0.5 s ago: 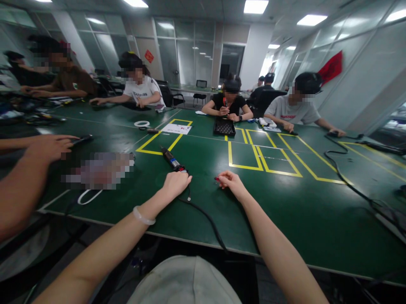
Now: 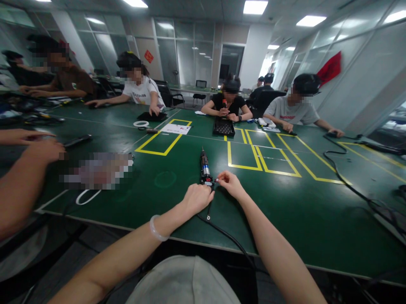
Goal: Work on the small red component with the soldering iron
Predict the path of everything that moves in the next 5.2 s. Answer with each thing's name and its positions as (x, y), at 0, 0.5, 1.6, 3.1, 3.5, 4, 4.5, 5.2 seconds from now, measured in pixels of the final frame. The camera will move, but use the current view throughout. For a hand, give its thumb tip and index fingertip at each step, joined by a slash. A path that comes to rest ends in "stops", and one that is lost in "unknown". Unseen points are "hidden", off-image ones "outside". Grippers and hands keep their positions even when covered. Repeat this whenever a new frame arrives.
black corded soldering iron with blue label: (206, 171) (208, 172) (205, 168) (139, 159) stops
small red component: (218, 180) (215, 183) hidden hidden (171, 170) (216, 177) (214, 180) (215, 177)
left hand: (214, 192)/(207, 194) (216, 195)/(209, 197) (218, 183)/(217, 177) (145, 173)/(141, 168) (173, 165)/(171, 167) (216, 179)/(215, 177) (217, 183)/(217, 180) (213, 180)/(214, 177)

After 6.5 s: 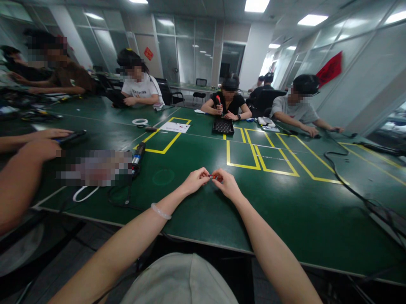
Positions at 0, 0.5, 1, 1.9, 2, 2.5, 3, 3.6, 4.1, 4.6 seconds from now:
black corded soldering iron with blue label: (136, 159) (136, 159) (136, 159) (136, 159) (136, 159) (145, 160) (189, 165) (203, 169) stops
left hand: (210, 179)/(209, 178) (210, 178)/(210, 178) (211, 178)/(208, 180) (149, 173)/(146, 171) (136, 174)/(129, 174) (157, 174)/(152, 177) (201, 185)/(196, 187) (211, 193)/(206, 195) (210, 192)/(206, 194) (209, 181)/(205, 183)

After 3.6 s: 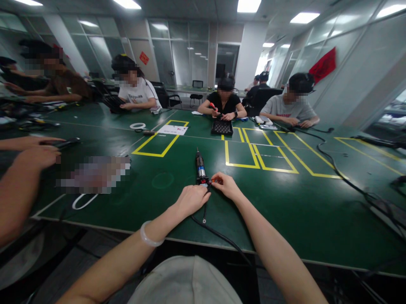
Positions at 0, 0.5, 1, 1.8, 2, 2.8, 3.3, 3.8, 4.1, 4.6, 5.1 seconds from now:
black corded soldering iron with blue label: (201, 171) (201, 172) (201, 170) (187, 167) (170, 164) (142, 160) (141, 164) stops
small red component: (211, 182) (210, 181) (210, 182) hidden hidden hidden (205, 173) (212, 178) stops
left hand: (210, 194)/(205, 197) (209, 193)/(205, 196) (207, 182)/(204, 184) (196, 181)/(194, 182) (178, 178)/(178, 179) (147, 172)/(141, 171) (204, 172)/(206, 170) (213, 181)/(214, 175) (210, 178)/(210, 176) (208, 178)/(208, 177) (209, 179)/(208, 183)

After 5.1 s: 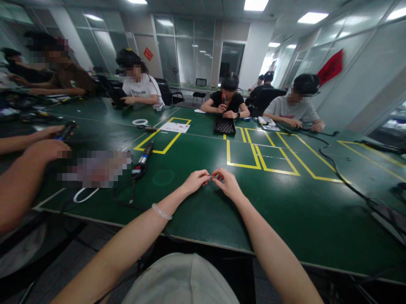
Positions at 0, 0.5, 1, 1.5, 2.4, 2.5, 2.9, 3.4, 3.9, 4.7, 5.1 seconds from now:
black corded soldering iron with blue label: (143, 160) (143, 160) (143, 160) (143, 160) (154, 158) (158, 158) (192, 166) (205, 170) (206, 170) (197, 167) (162, 161)
left hand: (211, 178)/(209, 181) (212, 176)/(212, 173) (213, 177)/(212, 175) (206, 173)/(207, 168) (168, 171)/(162, 176) (176, 171)/(169, 175) (205, 187)/(198, 189) (213, 195)/(205, 198) (211, 190)/(206, 197) (204, 183)/(203, 182) (168, 176)/(167, 174)

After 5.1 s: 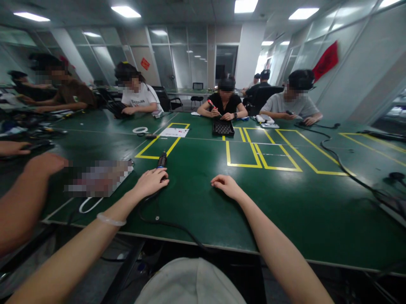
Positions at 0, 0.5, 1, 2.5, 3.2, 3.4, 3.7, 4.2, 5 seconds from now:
black corded soldering iron with blue label: (161, 167) (139, 165) (137, 167) (137, 167) (137, 167) (137, 167) (137, 167) (137, 167) (142, 167)
small red component: hidden hidden hidden (211, 179) (209, 180) (210, 180) (209, 180) (217, 173) (214, 175)
left hand: (168, 181)/(167, 180) (143, 177)/(138, 176) (164, 167)/(161, 169) (209, 182)/(211, 186) (208, 182)/(207, 187) (209, 182)/(208, 187) (209, 180)/(209, 187) (159, 181)/(158, 183) (147, 183)/(143, 187)
right hand: (215, 184)/(211, 184) (214, 185)/(211, 184) (213, 184)/(211, 185) (214, 181)/(212, 178) (213, 183)/(211, 179) (213, 183)/(211, 179) (212, 182)/(212, 179) (219, 172)/(219, 175) (217, 175)/(216, 175)

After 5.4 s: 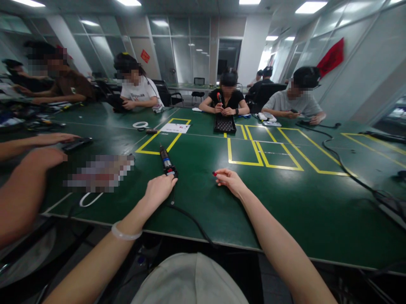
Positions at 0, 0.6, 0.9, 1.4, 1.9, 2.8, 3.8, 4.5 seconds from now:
black corded soldering iron with blue label: (167, 162) (211, 166) (211, 167) (210, 167) (211, 163) (198, 166) hidden (146, 162)
small red component: (215, 174) (216, 177) (215, 178) (215, 177) hidden hidden hidden (188, 172)
left hand: (177, 180)/(172, 181) (212, 188)/(208, 189) (212, 188)/(208, 189) (211, 179)/(206, 177) (218, 177)/(217, 178) (203, 179)/(206, 180) unknown

